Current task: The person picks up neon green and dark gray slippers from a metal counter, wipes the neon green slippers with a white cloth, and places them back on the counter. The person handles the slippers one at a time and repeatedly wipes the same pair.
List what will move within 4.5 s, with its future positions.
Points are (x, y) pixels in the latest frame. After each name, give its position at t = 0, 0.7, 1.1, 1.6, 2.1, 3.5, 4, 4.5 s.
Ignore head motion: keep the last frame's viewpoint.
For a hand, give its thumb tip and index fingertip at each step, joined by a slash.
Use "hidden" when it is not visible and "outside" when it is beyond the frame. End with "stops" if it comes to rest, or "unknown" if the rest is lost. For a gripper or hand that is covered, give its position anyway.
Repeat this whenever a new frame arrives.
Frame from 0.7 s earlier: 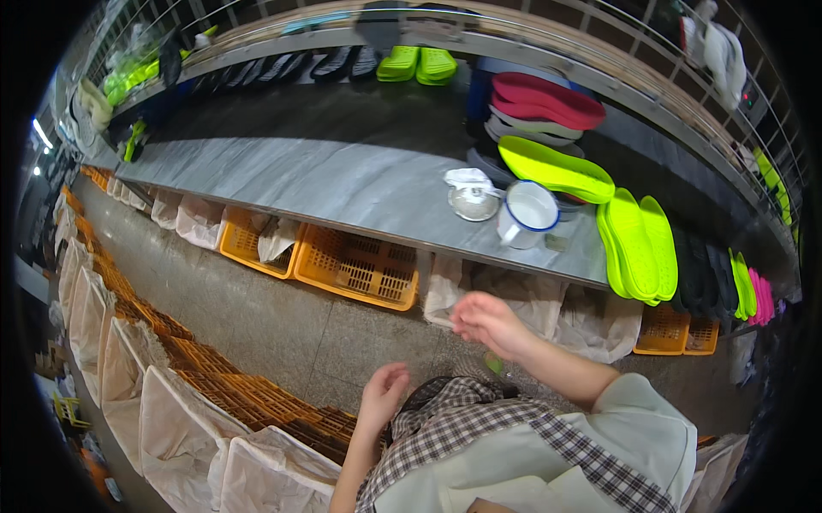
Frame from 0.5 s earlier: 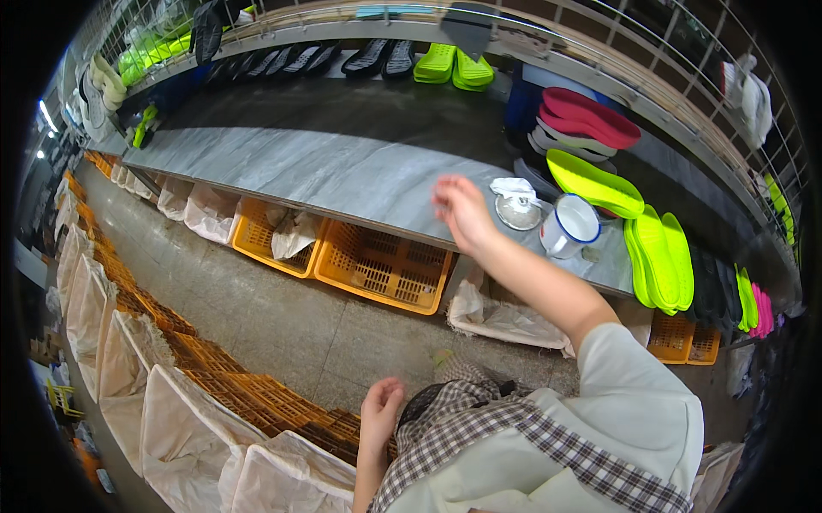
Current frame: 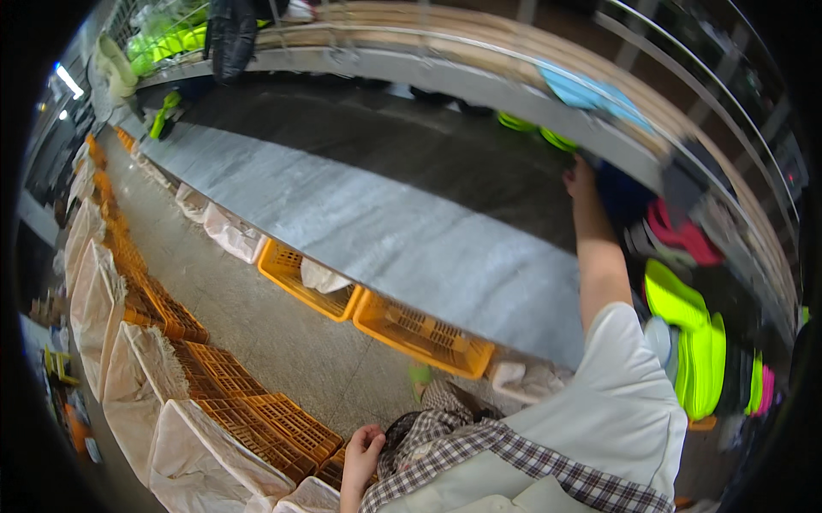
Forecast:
stacked pair of neon green slippers: (559, 139) (555, 151) (430, 253) (319, 262) (294, 260) (236, 300) (208, 316) (210, 317)
round mug lid: (601, 321) (601, 321) (601, 321) (601, 321) (594, 319) (543, 427) stops
left hand: (382, 436)/(377, 429) (367, 388)/(362, 377) (364, 316)/(366, 289) (290, 256)/(320, 249) (269, 260)/(296, 250) (221, 307)/(249, 285) (211, 339)/(219, 301) (212, 345)/(214, 305)
right hand: (574, 152)/(576, 156) (576, 149)/(574, 142) (463, 315)/(456, 287) (535, 312)/(544, 297) (601, 307)/(615, 302) (275, 326)/(277, 288) (231, 365)/(236, 301) (235, 372)/(238, 304)

